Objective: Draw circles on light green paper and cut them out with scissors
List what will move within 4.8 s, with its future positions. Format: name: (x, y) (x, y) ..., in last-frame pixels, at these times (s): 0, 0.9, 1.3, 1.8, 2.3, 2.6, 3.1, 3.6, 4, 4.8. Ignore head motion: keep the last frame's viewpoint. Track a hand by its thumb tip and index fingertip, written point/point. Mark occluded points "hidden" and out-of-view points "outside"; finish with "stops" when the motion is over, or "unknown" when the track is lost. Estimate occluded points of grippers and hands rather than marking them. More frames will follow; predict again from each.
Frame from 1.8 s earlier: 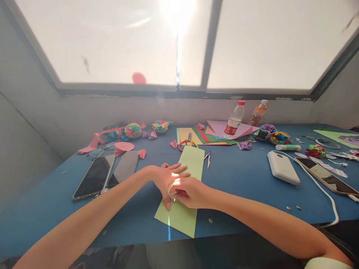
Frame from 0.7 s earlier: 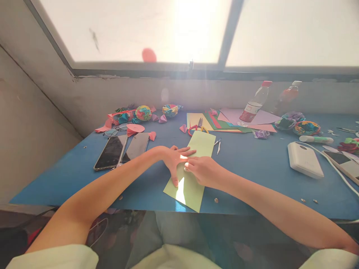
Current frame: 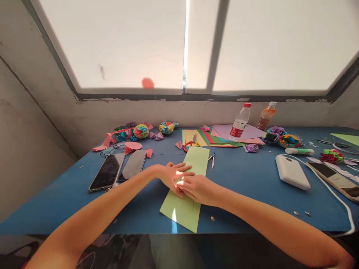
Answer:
light green paper: (188, 198) (188, 194) (188, 194) (188, 193) (188, 192) (190, 193) (190, 196) (188, 195) (189, 184) (189, 194)
small white eraser: (180, 189) (182, 182) hidden hidden hidden hidden hidden hidden hidden hidden
left hand: (181, 200)/(196, 173) (183, 201)/(193, 182) unknown
right hand: (181, 190)/(179, 193) (185, 187)/(180, 184) (185, 187)/(182, 188) (185, 183)/(182, 182) (185, 183)/(184, 181) (188, 184)/(186, 186) (186, 186)/(187, 188) (193, 191)/(195, 196) (198, 212)/(205, 215) (191, 183)/(191, 187)

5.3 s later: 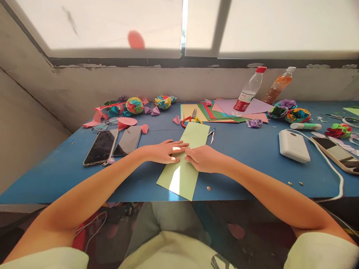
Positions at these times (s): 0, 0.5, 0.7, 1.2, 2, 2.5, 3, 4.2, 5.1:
light green paper: (185, 164) (185, 164) (184, 165) (184, 166) (186, 157) (188, 153) (186, 159) stops
small white eraser: hidden hidden hidden hidden hidden (164, 174) (179, 200) (180, 182) (179, 180)
left hand: (181, 160)/(193, 149) (178, 172)/(191, 151) (171, 179)/(189, 156) (164, 181)/(186, 156) (155, 187)/(187, 154) (155, 187)/(186, 159) (161, 188)/(187, 155) (167, 189)/(187, 155) (170, 188)/(188, 153)
right hand: (187, 158)/(190, 160) (188, 158)/(185, 156) (184, 159)/(181, 158) (182, 161)/(178, 160) (170, 193)/(168, 195) (165, 173)/(164, 177) (181, 201)/(178, 206) (186, 188)/(182, 191) (185, 185)/(182, 190)

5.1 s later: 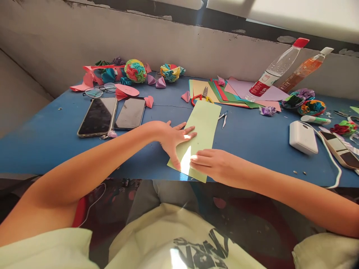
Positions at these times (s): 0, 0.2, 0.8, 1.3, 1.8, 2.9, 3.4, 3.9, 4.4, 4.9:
light green paper: (198, 139) (199, 139) (198, 139) (198, 139) (198, 139) (193, 138) (198, 138) (198, 124) (196, 122) (183, 124)
small white eraser: (192, 161) (201, 170) (206, 168) (206, 169) (204, 178) hidden hidden hidden hidden (252, 124)
left hand: (181, 168)/(200, 134) (181, 168)/(199, 133) (181, 168)/(199, 133) (180, 170)/(199, 133) (179, 169)/(199, 133) (224, 212)/(244, 189) (204, 177)/(210, 178) (199, 120)/(183, 115) (185, 121)/(185, 112) (168, 113)/(172, 114)
right hand: (201, 167)/(194, 171) (209, 177)/(202, 178) (214, 175)/(206, 174) (216, 174)/(208, 179) (216, 176)/(205, 182) (202, 118)/(198, 117) (214, 108)/(211, 112) (229, 106)/(225, 110) (230, 113)/(221, 112) (235, 116)/(233, 114)

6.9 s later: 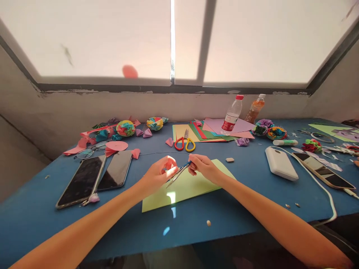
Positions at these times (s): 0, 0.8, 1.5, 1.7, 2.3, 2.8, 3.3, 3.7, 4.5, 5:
light green paper: (188, 185) (188, 185) (182, 183) (178, 180) (185, 175) (151, 147) (156, 150) (188, 180) (158, 220) (170, 213)
drawing compass: (179, 173) (176, 169) (175, 157) (173, 155) (167, 155) (154, 151) (148, 143) (162, 152) (167, 160) (166, 158)
left hand: (177, 167)/(175, 170) (175, 168)/(172, 173) (172, 161)/(168, 165) (172, 160)/(168, 162) (165, 159)/(163, 160) (156, 153)/(152, 156) (148, 145)/(147, 148) (161, 153)/(160, 156) (164, 163)/(165, 167) (162, 162)/(164, 165)
right hand: (190, 154)/(195, 165) (178, 171)/(183, 176) (196, 164)/(193, 157) (201, 165)/(196, 157) (163, 145)/(164, 146) (165, 145)/(161, 140) (162, 135)/(166, 138) (209, 175)/(208, 182) (186, 214)/(166, 214) (176, 155)/(187, 170)

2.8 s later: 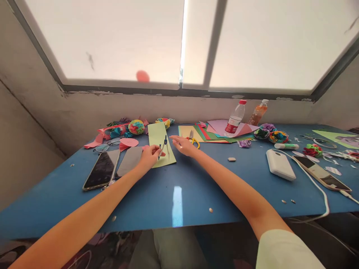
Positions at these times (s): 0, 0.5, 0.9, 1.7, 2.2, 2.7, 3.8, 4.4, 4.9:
light green paper: (160, 143) (165, 147) (193, 174) (170, 201) (179, 197) (179, 197) (161, 174) (173, 171) (176, 182)
drawing compass: (164, 146) (160, 139) (173, 147) (175, 155) (175, 153) (179, 151) (183, 153) (190, 147) (217, 149)
left hand: (166, 148)/(162, 152) (160, 141)/(158, 144) (172, 148)/(171, 150) (173, 157)/(174, 161) (172, 156)/(173, 159) (175, 157)/(175, 159) (162, 157)/(157, 162) (167, 164)/(164, 166) (169, 179)/(170, 183)
right hand: (173, 142)/(169, 138) (171, 134)/(174, 137) (212, 170)/(212, 176) (193, 196)/(177, 196) (184, 151)/(193, 165) (183, 147)/(181, 144) (185, 146)/(185, 148) (192, 138)/(192, 142) (215, 127)/(212, 137)

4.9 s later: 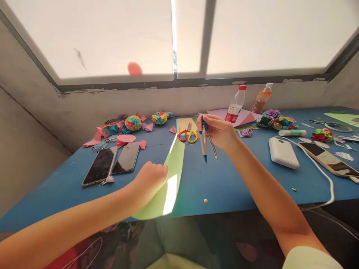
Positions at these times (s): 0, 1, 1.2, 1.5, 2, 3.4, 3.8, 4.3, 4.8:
light green paper: (171, 176) (182, 169) (185, 172) (192, 171) stops
drawing compass: (206, 140) (190, 150) (190, 148) (194, 149) (181, 156) (173, 149) (174, 155) (169, 156) (168, 157)
left hand: (164, 173)/(165, 176) (177, 156)/(183, 156) (182, 160)/(187, 160) (186, 159)/(191, 163) (174, 148)/(176, 150) (170, 149)/(173, 149) (164, 163)/(164, 165) (162, 178)/(162, 167) (158, 175)/(158, 166)
right hand: (202, 117)/(201, 128) (186, 133)/(186, 141) (186, 132)/(187, 140) (187, 136)/(188, 144) (180, 145)/(181, 149) (176, 140)/(179, 142) (178, 144)/(182, 146) (173, 152)/(176, 151) (168, 151)/(170, 149)

